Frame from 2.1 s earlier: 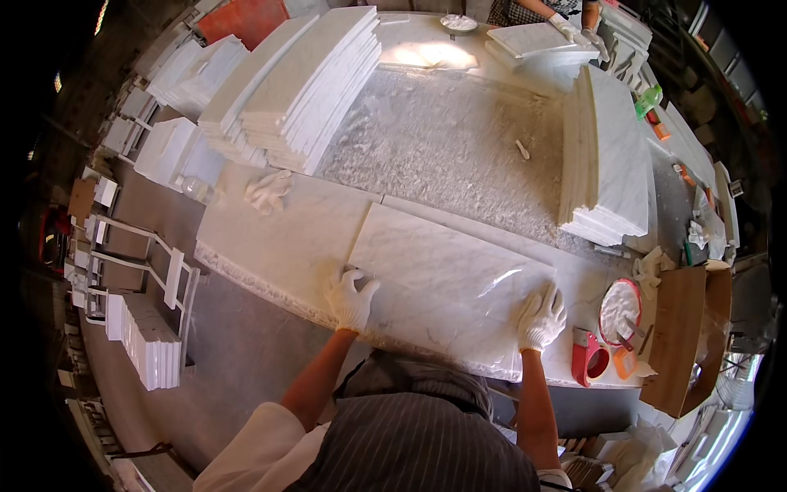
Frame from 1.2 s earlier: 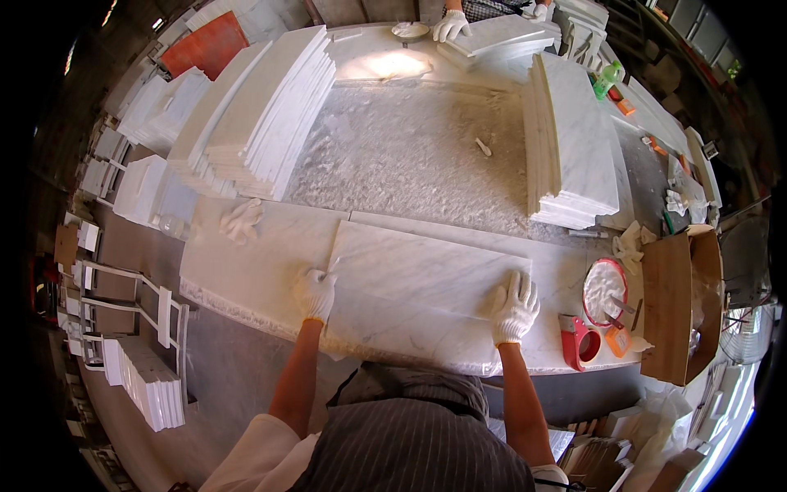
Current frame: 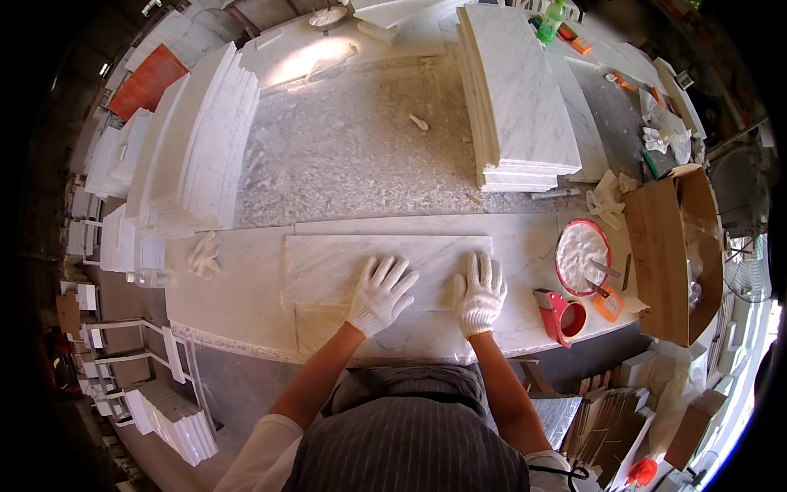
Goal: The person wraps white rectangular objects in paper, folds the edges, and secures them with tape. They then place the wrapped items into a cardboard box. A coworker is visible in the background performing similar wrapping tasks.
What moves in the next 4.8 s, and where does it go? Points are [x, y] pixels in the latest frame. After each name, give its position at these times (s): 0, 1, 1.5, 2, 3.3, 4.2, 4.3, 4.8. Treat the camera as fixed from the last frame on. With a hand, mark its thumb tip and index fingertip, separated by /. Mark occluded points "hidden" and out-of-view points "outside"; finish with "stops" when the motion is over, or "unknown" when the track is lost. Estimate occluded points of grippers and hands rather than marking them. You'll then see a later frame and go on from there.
left hand: [411, 298]/[415, 274] [413, 296]/[417, 273] [414, 297]/[417, 273] [415, 297]/[418, 273] [459, 295]/[470, 271] [301, 274]/[283, 257] [299, 275]/[280, 260] [340, 277]/[332, 257]
right hand: [459, 279]/[476, 255] [493, 271]/[498, 278] [496, 272]/[499, 264] [489, 272]/[494, 265] [463, 284]/[477, 261] [470, 281]/[480, 256] [469, 281]/[479, 256] [469, 285]/[476, 262]

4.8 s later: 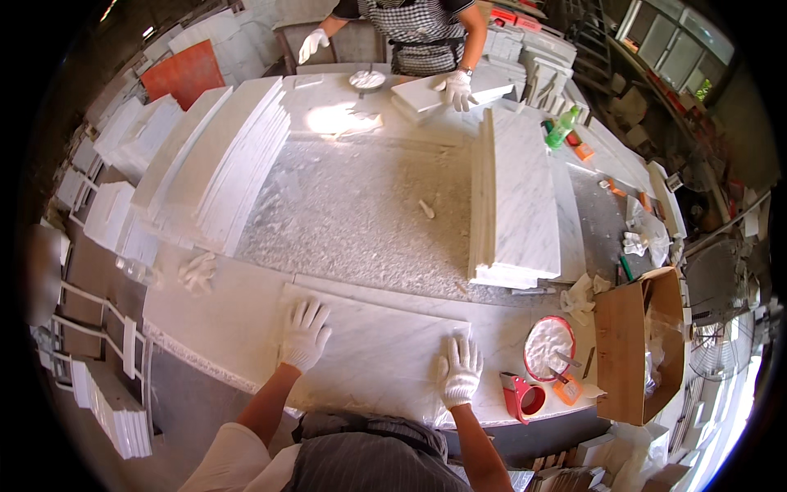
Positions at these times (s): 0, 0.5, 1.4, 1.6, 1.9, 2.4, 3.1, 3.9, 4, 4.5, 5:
white marble tile: [525, 191] [525, 191] [502, 189] [489, 192] [496, 195] [366, 218] [382, 333] [379, 333] stops
left hand: [328, 332]/[324, 312] [513, 286]/[525, 263] [504, 209]/[497, 182] [487, 175]/[476, 177] [490, 181]/[482, 187] [335, 240]/[334, 238] [329, 350]/[333, 331] [337, 347]/[350, 338] stops
right hand: [444, 361]/[454, 341] [435, 362]/[446, 342] [436, 364]/[448, 345] [437, 365]/[447, 345] [438, 366]/[449, 348] [438, 362]/[449, 341] [445, 361]/[454, 344] [446, 366]/[457, 345] [448, 368]/[457, 346] [461, 365]/[460, 348] [470, 357]/[469, 348]

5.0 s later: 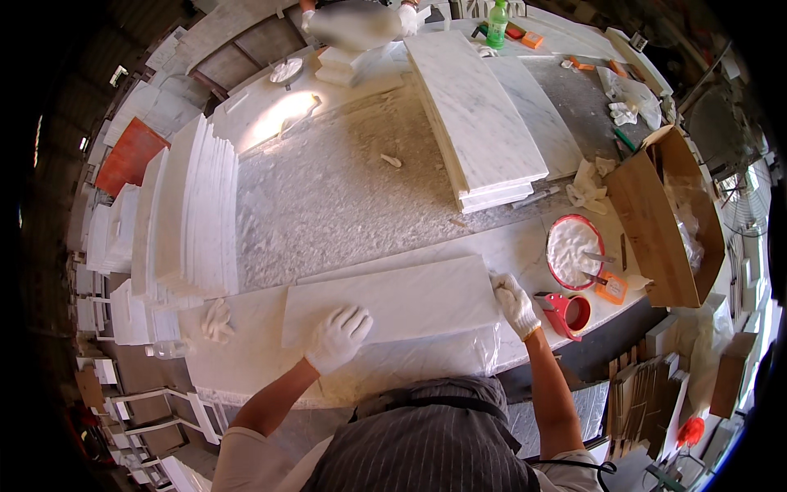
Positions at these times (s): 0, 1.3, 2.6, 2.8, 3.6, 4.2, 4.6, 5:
white marble tile: [477, 108] [477, 108] [466, 107] [467, 105] [458, 163] [381, 337] [386, 314] [384, 310]
left hand: [362, 335]/[369, 319] [317, 327]/[306, 322] [454, 148]/[444, 157] [449, 147]/[450, 156] [450, 235]/[460, 223] [328, 345]/[336, 340] [331, 336]/[339, 334] [320, 340]/[322, 341]
right hand: [499, 290]/[494, 281] [484, 297]/[496, 289] [505, 199]/[513, 190] [490, 213]/[487, 214] [495, 284]/[496, 265] [497, 320]/[494, 311] [478, 281]/[496, 288] [473, 275]/[492, 278]

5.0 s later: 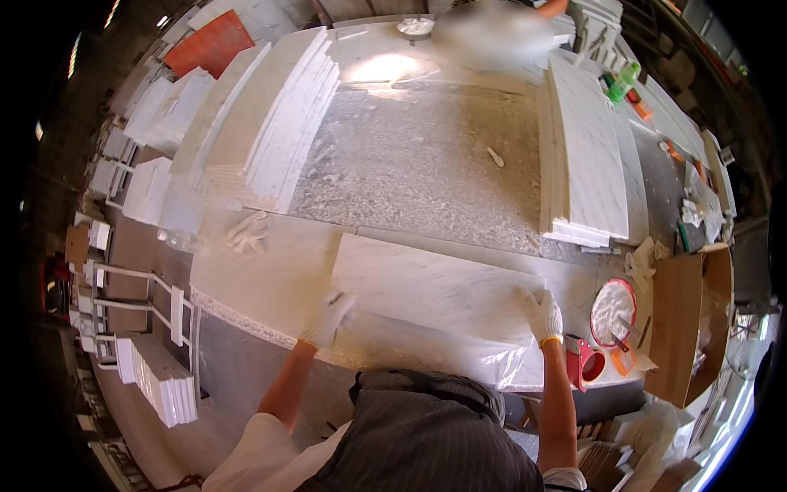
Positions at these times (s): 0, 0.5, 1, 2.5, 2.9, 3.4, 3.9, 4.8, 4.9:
clear plastic wrapping sheet: [424, 351] [424, 351] [424, 351] [414, 353] [432, 254] [440, 280] [447, 277] [438, 268] [440, 268]
left hand: [354, 296]/[352, 297] [357, 280]/[332, 261] [363, 277]/[345, 265] [337, 318]/[346, 320] [329, 198]/[340, 191] [417, 295]/[422, 270] [366, 239]/[345, 230] [355, 230]/[351, 234] [354, 227]/[350, 231]
right hand: [522, 292]/[532, 302] [549, 291]/[561, 289] [513, 318]/[528, 320] [512, 359]/[499, 360] [555, 249]/[541, 242] [469, 318]/[467, 294] [531, 282]/[544, 276] [539, 272]/[540, 277] [540, 271]/[540, 278]

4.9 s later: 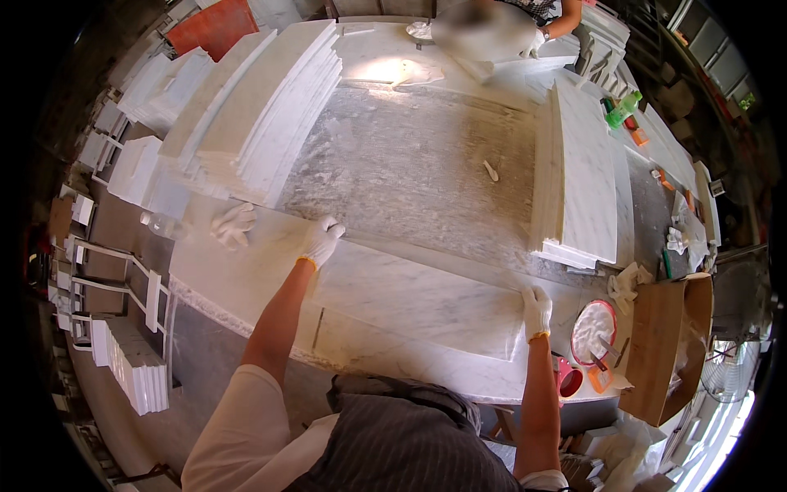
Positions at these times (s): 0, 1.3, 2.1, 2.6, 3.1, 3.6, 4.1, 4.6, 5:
clear plastic wrapping sheet: [425, 277] [426, 277] [430, 279] [419, 276] [438, 281] [442, 282] [443, 284] [452, 292] [438, 294]
left hand: [342, 228]/[336, 231] [337, 239]/[331, 241] [342, 234]/[331, 218] [341, 267]/[330, 245] [406, 292]/[405, 264] [391, 269]/[388, 244] [529, 253]/[539, 228] [591, 261]/[597, 244] [573, 271]/[576, 251]
right hand: [524, 287]/[523, 294] [525, 284]/[525, 287] [523, 283]/[522, 286] [528, 281]/[525, 284] [523, 279]/[521, 282] [516, 279]/[515, 279] [510, 278]/[509, 282] [505, 278]/[505, 284] [503, 281]/[504, 285]

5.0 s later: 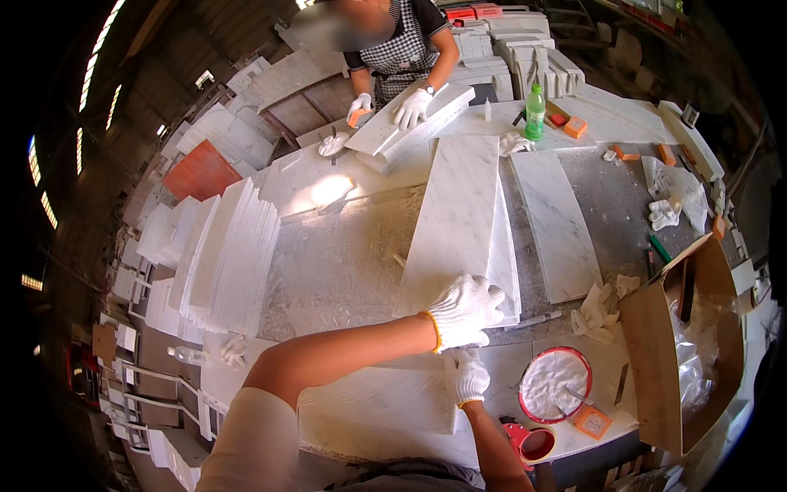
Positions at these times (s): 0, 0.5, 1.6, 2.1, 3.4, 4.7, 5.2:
white marble tile: [453, 224] [440, 237] [441, 231] [383, 346] [347, 401] stops
clear plastic wrapping sheet: [384, 384] [380, 376] [376, 376] hidden [385, 348] stops
left hand: [482, 338]/[480, 316] [432, 218]/[414, 216] [432, 209]/[434, 208] [317, 379]/[326, 361] [392, 409]/[394, 387] [426, 417]/[423, 396] [432, 401]/[426, 378]
right hand: [447, 358]/[452, 360] [445, 363]/[451, 370] [445, 362]/[452, 369] [450, 361]/[457, 364] [457, 352]/[468, 356] [461, 352]/[472, 357] [457, 352]/[467, 352]

